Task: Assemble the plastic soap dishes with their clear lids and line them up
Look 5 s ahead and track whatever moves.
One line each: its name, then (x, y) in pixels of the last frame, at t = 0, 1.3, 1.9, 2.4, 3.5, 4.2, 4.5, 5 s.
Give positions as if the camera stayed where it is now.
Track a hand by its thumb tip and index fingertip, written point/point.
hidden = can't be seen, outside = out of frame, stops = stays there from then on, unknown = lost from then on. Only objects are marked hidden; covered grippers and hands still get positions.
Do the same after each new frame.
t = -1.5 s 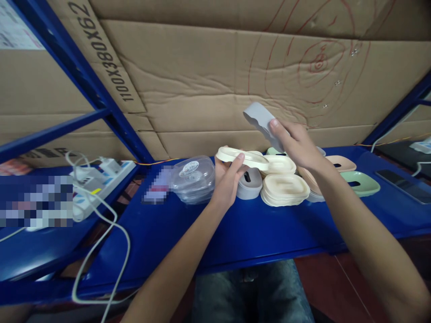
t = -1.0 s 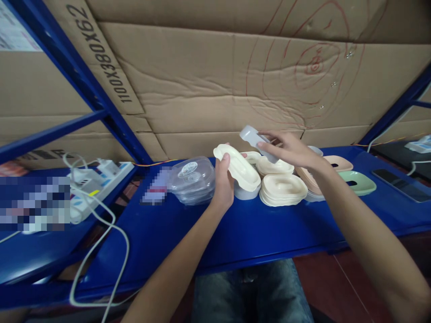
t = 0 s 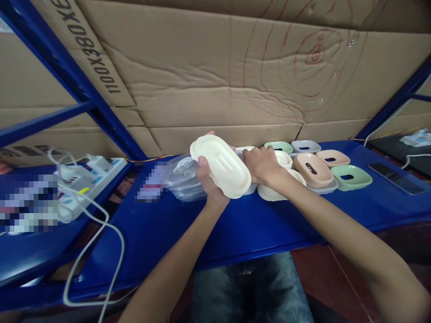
cream soap dish base: (222, 165) (244, 135) (242, 148) stops
left hand: (201, 151)/(218, 141) (233, 145)/(223, 134) (257, 173)/(253, 173) (256, 174)/(252, 177) (259, 177)/(252, 175) (257, 178)/(249, 170) (258, 178)/(251, 168) (214, 179)/(201, 150)
right hand: (246, 167)/(248, 162) (250, 144)/(244, 137) (247, 152)/(243, 146) (247, 153)/(247, 143) unknown

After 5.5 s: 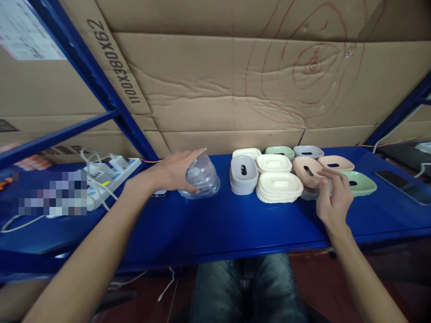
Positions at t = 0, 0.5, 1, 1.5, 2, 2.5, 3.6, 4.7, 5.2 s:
stack of clear lids: (199, 170) (202, 169) (201, 148) (212, 152) (216, 156) (207, 152) stops
stack of clear lids: (201, 188) (201, 188) (201, 188) (201, 188) (201, 188) (201, 188) (214, 175) (205, 173) (205, 173)
clear lid with sticker: hidden hidden (199, 181) (199, 181) (199, 181) (199, 181) (213, 170) (206, 168) (206, 168)
left hand: (198, 190)/(205, 150) (202, 187)/(211, 158) (202, 167)/(204, 134) (211, 167)/(216, 139) (214, 171)/(222, 146) (212, 150)/(207, 130) (218, 181)/(221, 161) (240, 180)/(239, 158) (240, 197)/(240, 162)
right hand: (323, 179)/(316, 174) (324, 179)/(315, 175) (325, 180)/(314, 176) (325, 180)/(314, 178) (325, 179)/(313, 178) (326, 180)/(316, 179) (320, 180)/(318, 177) (266, 166)/(265, 153) (235, 191)/(234, 150)

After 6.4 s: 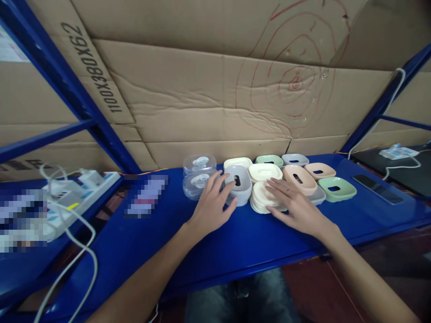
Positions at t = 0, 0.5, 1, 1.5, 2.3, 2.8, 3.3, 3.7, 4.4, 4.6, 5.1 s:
grey slotted soap dish: (238, 179) (237, 178) (218, 159) (225, 163) (235, 164) (230, 177) (226, 172) (243, 165) (248, 166) stops
cream soap dish base: (267, 193) (267, 194) (260, 177) (230, 180) (236, 180) (231, 177) (228, 172) (244, 166) (250, 168) (250, 168) (247, 170)
clear lid with sticker: (197, 182) (197, 182) (197, 182) (197, 182) (197, 182) (197, 182) (197, 182) (197, 182) (205, 180) stops
left hand: (234, 195)/(236, 184) (234, 195)/(239, 188) (210, 173)/(209, 167) (207, 173)/(216, 165) (225, 180)/(222, 173) (204, 163)/(225, 168) (218, 176)/(217, 165) (200, 165)/(198, 155) (208, 192)/(208, 171) (208, 191)/(206, 169) (212, 187)/(207, 170)
right hand: (269, 206)/(262, 187) (269, 207)/(262, 197) (268, 188)/(255, 182) (239, 181)/(231, 167) (240, 180)/(243, 165) (247, 187)/(234, 182) (252, 165)/(242, 160) (251, 166)/(253, 162) (261, 158)/(262, 158) stops

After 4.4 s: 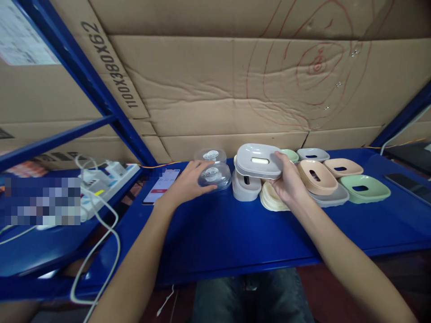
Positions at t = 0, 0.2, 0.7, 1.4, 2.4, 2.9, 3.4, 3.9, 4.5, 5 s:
grey slotted soap dish: (259, 161) (258, 162) (256, 163) (256, 163) (255, 163) (254, 164) (249, 172) (244, 180) (242, 180) (242, 176)
cream soap dish base: (259, 161) (259, 162) (257, 164) (257, 164) (256, 164) (255, 165) (248, 174) hidden hidden hidden
clear lid with sticker: (214, 173) (215, 173) (215, 173) (216, 172) (213, 167) (214, 168) (236, 175) (242, 179) (241, 179) (243, 175)
left hand: (217, 186)/(217, 165) (217, 184)/(215, 163) (221, 181)/(216, 163) (224, 187)/(215, 157) (219, 177)/(208, 157) (220, 179)/(210, 156) (245, 193)/(231, 157) (250, 199)/(242, 167) (249, 200)/(240, 167) (226, 167)/(226, 159)
right hand: (273, 151)/(273, 152) (275, 148)/(273, 152) (273, 149)/(272, 154) (273, 148)/(271, 154) (272, 149)/(271, 156) (272, 149)/(270, 156) (268, 153)/(259, 161) (259, 158)/(251, 163) (257, 158)/(249, 165) (253, 162)/(251, 161)

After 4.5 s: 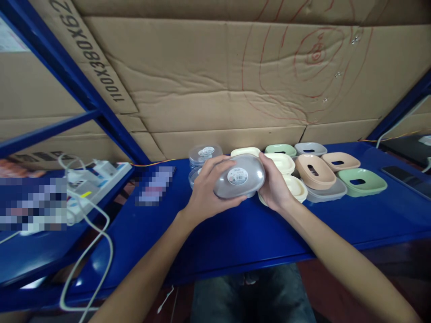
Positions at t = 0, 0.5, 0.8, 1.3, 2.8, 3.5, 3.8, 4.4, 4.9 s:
grey slotted soap dish: (240, 177) (239, 173) (238, 173) (237, 172) (194, 211) (193, 204) (192, 205) (176, 206) (176, 206)
clear lid with sticker: (238, 176) (241, 172) (239, 173) (238, 172) (191, 207) (192, 199) (191, 200) (179, 200) (179, 200)
grey slotted soap dish: (243, 184) (243, 184) (243, 184) (243, 184) (243, 184) (241, 176) (241, 177) (247, 161) (241, 164)
left hand: (247, 197)/(237, 164) (222, 164)/(222, 155) (224, 167)/(224, 158) (221, 163)/(222, 155) (194, 210)/(186, 191) (203, 212)/(201, 191) (204, 213)/(199, 190) (236, 160)/(237, 153) (229, 153)/(243, 155)
right hand: (255, 153)/(246, 161) (251, 158)/(249, 157) (250, 160)/(249, 158) (249, 161)/(247, 156) (247, 171)/(247, 173) (241, 195)/(238, 183) (240, 195)/(237, 183) (238, 184)/(240, 161) (249, 173)/(247, 161)

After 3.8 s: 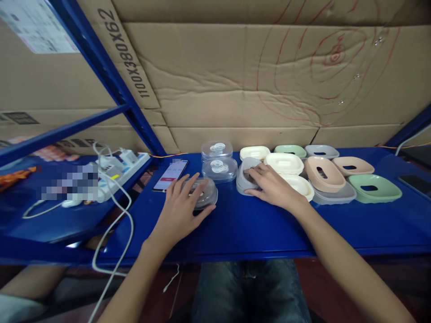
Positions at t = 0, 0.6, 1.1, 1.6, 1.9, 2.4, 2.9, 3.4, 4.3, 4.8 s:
grey slotted soap dish: (203, 195) (190, 193) stops
clear lid with sticker: (202, 190) (192, 188) stops
grey slotted soap dish: (249, 172) (258, 155) (251, 159) (248, 155) (249, 157) (249, 159) (249, 162) (250, 161) (254, 161) (257, 156)
cream soap dish base: (284, 162) (284, 162) (284, 162) (275, 161) (275, 160) (271, 164) (257, 158) (271, 157) (255, 159) (257, 156)
left hand: (212, 203)/(209, 182) (246, 156)/(247, 150) (239, 150)/(252, 152) (229, 147)/(246, 148) (231, 147)/(247, 148) (224, 147)/(244, 150) (251, 158)/(245, 156) (250, 161)/(243, 155) (249, 159)/(244, 155) (246, 155)/(243, 150)
right hand: (246, 190)/(245, 179) (246, 179)/(250, 157) (257, 168)/(256, 158) (266, 173)/(271, 155) (265, 169)/(271, 153) (253, 180)/(269, 131) (246, 185)/(266, 133) (255, 177)/(269, 129) (264, 153)/(264, 145) (268, 147)/(269, 149)

